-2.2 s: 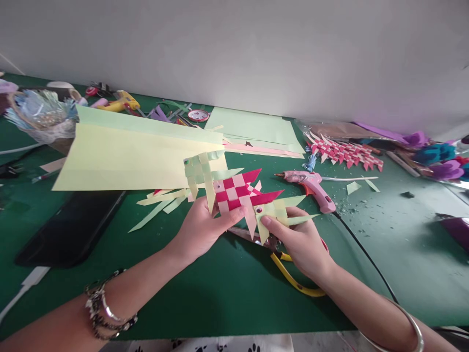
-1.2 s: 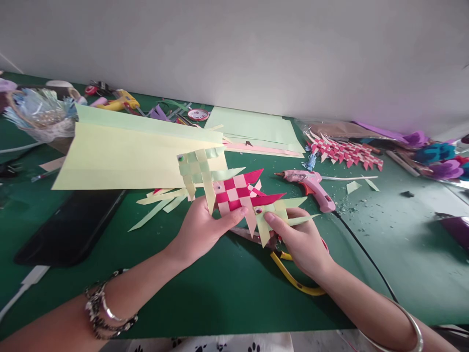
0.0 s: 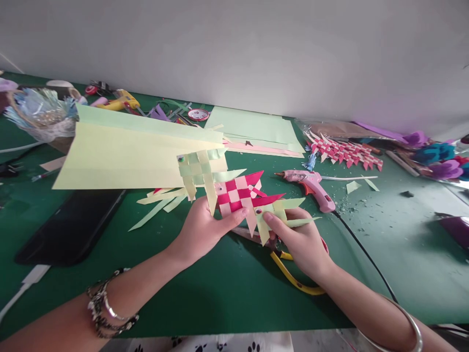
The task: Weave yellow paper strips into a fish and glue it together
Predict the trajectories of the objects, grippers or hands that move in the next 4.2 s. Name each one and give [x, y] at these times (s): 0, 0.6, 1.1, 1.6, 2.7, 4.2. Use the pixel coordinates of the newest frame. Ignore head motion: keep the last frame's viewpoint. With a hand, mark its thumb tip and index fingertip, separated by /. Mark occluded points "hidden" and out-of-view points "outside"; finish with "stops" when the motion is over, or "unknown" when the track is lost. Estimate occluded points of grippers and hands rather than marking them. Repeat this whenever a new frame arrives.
chain of woven yellow and red paper fish: [236, 196] [235, 194] [234, 195] [234, 195] [186, 246] [179, 257]
small red and pink woven paper fish: hidden hidden hidden hidden [251, 196] [240, 196]
left hand: [250, 209]/[248, 204] [247, 206]/[240, 219] [247, 206]/[245, 212] [246, 206]/[246, 205] [184, 241]/[167, 240] [227, 237]/[231, 183]
right hand: [263, 212]/[273, 235] [265, 211]/[273, 234] [264, 211]/[274, 239] [267, 210]/[270, 232] [277, 201]/[275, 210] [257, 195]/[249, 199]

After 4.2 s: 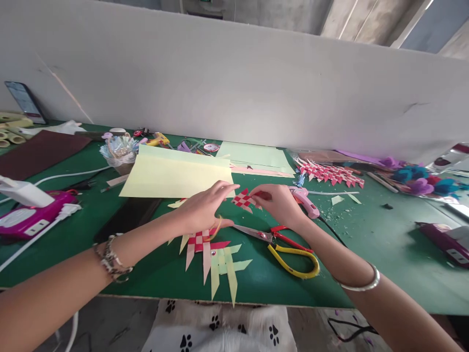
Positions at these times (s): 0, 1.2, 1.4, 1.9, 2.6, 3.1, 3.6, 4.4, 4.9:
chain of woven yellow and red paper fish: [201, 241] [201, 241] [201, 241] [201, 241] [201, 241] [201, 241] [201, 241] [204, 244] [213, 241]
small red and pink woven paper fish: [243, 199] [242, 198] [243, 198] [242, 202] [226, 199] [227, 213] stops
rubber band: [213, 230] [196, 284] [194, 285] [213, 177] stops
left hand: [235, 222]/[237, 190] [189, 304]/[196, 301] [180, 300]/[190, 310] [201, 177]/[195, 166] [229, 199]/[223, 204] [215, 203]/[217, 196] [181, 234]/[176, 205] [189, 218]/[187, 210] [193, 205]/[194, 192]
right hand: [255, 197]/[249, 201] [253, 198]/[251, 197] [252, 198]/[251, 198] [252, 204]/[252, 202] [248, 205]/[246, 200] [287, 215]/[285, 216] [251, 218]/[247, 220] [234, 219]/[231, 223] [215, 214]/[212, 199]

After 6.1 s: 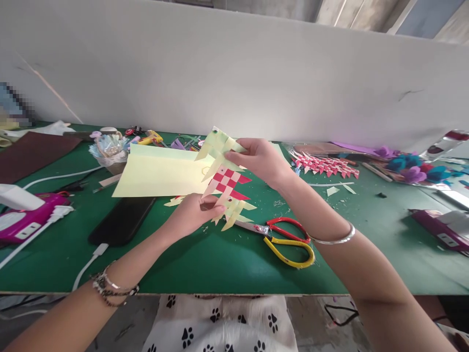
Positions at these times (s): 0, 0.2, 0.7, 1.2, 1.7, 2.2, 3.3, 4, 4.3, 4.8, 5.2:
chain of woven yellow and red paper fish: [226, 182] [226, 180] [215, 166] [190, 148] [196, 149] [209, 157] [212, 162] [214, 163] [213, 163] [211, 159] [209, 159]
pink hot glue gun: [289, 191] [289, 191] [289, 191] [289, 191] [288, 180] [273, 147] [261, 168] [264, 171] [264, 172] [264, 176] [264, 179]
left hand: [226, 209]/[225, 214] [227, 207]/[224, 215] [223, 189]/[219, 200] [206, 173]/[189, 187] [211, 167]/[207, 177] [213, 171]/[209, 186] [218, 175]/[217, 187] [218, 177]/[222, 183] [217, 177]/[222, 182] [216, 174]/[219, 177] [216, 173]/[218, 179]
right hand: [227, 155]/[238, 162] [226, 152]/[230, 159] [246, 153]/[243, 146] [293, 188]/[302, 194] [293, 194]/[301, 195] [285, 185]/[301, 185] [267, 201]/[284, 201] [269, 201]/[282, 200] [269, 201]/[281, 199] [268, 203]/[285, 205] [267, 204]/[283, 204]

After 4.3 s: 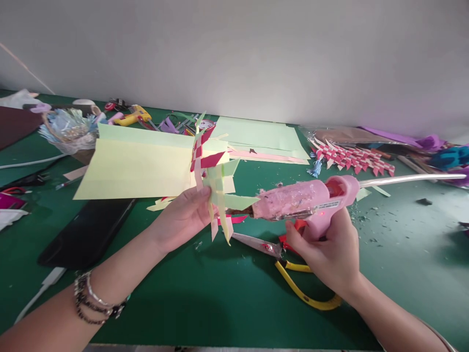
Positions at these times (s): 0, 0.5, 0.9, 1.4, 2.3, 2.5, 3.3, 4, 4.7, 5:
chain of woven yellow and red paper fish: [206, 164] [201, 160] [198, 158] [197, 161] [203, 168] [203, 167] [203, 168] [199, 164] [167, 146] [162, 145]
small red and pink woven paper fish: [225, 221] [225, 221] [225, 221] [225, 221] [225, 221] [225, 221] [225, 221] [225, 221] [225, 221] [217, 217]
pink hot glue gun: [307, 200] [302, 204] [300, 207] [325, 212] [322, 221] [321, 219] [323, 217] [330, 200] [313, 193] [313, 193]
left hand: [212, 186]/[220, 194] [210, 182]/[216, 187] [210, 181]/[214, 187] [210, 181]/[200, 206] [218, 183]/[214, 200] [217, 183]/[216, 198] [214, 182]/[217, 192] [210, 180]/[209, 192] [191, 172]/[184, 188] [188, 172]/[182, 189]
right hand: [290, 222]/[310, 221] [289, 224]/[318, 234] [287, 226]/[314, 231] [299, 215]/[318, 224] [300, 220]/[313, 221] [299, 217]/[312, 220] [300, 215]/[314, 221] [305, 206]/[322, 216] [250, 216]/[256, 207] [217, 223]/[227, 211]

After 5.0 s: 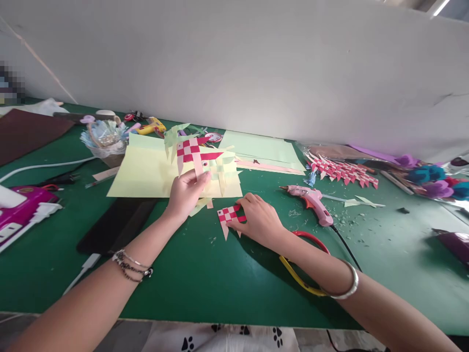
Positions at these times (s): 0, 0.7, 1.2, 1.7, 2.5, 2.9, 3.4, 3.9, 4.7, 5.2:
chain of woven yellow and red paper fish: [191, 153] [192, 153] [206, 160] [216, 165] [221, 166] [222, 168] [220, 166] [219, 166] [219, 167] [221, 170]
small red and pink woven paper fish: [229, 215] [237, 208] [261, 214] [264, 211] [265, 212] [265, 213] stops
left hand: [209, 175]/[203, 189] [209, 174]/[205, 187] [220, 178]/[212, 195] [231, 187]/[223, 203] [235, 192]/[224, 210] [237, 193]/[227, 211] [237, 193]/[227, 210] [238, 192]/[228, 210] [236, 194]/[225, 212] [237, 197]/[227, 215]
right hand: [229, 221]/[237, 212] [241, 212]/[239, 199] [264, 222]/[260, 209] [265, 214]/[262, 219] [265, 215]/[267, 222] [265, 213]/[266, 222] [266, 214]/[262, 223] [266, 213]/[262, 223] [266, 215]/[259, 219] [274, 208]/[265, 212]

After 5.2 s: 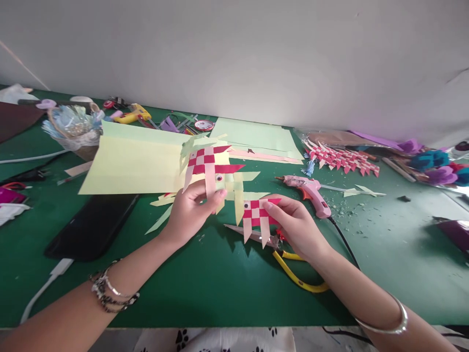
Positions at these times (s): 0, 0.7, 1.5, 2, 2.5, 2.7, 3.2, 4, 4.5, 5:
chain of woven yellow and red paper fish: [206, 161] [176, 199] [168, 220] stops
small red and pink woven paper fish: [256, 212] [227, 239] [223, 251] stops
scissors with red and yellow handles: [277, 244] [297, 257] [272, 235] [276, 240] stops
left hand: [223, 192]/[212, 213] [197, 227]/[182, 250] [176, 286]/[189, 276] [199, 330]/[208, 258] [200, 323]/[209, 259] [201, 325]/[209, 261] [202, 323]/[210, 258] [198, 321]/[210, 257] [198, 318]/[209, 256] [199, 314]/[209, 256]
right hand: [265, 203]/[256, 208] [243, 247]/[237, 226] [267, 238]/[264, 229] [227, 294]/[218, 264] [220, 274]/[216, 266] [221, 275]/[218, 269] [221, 270]/[218, 265] stops

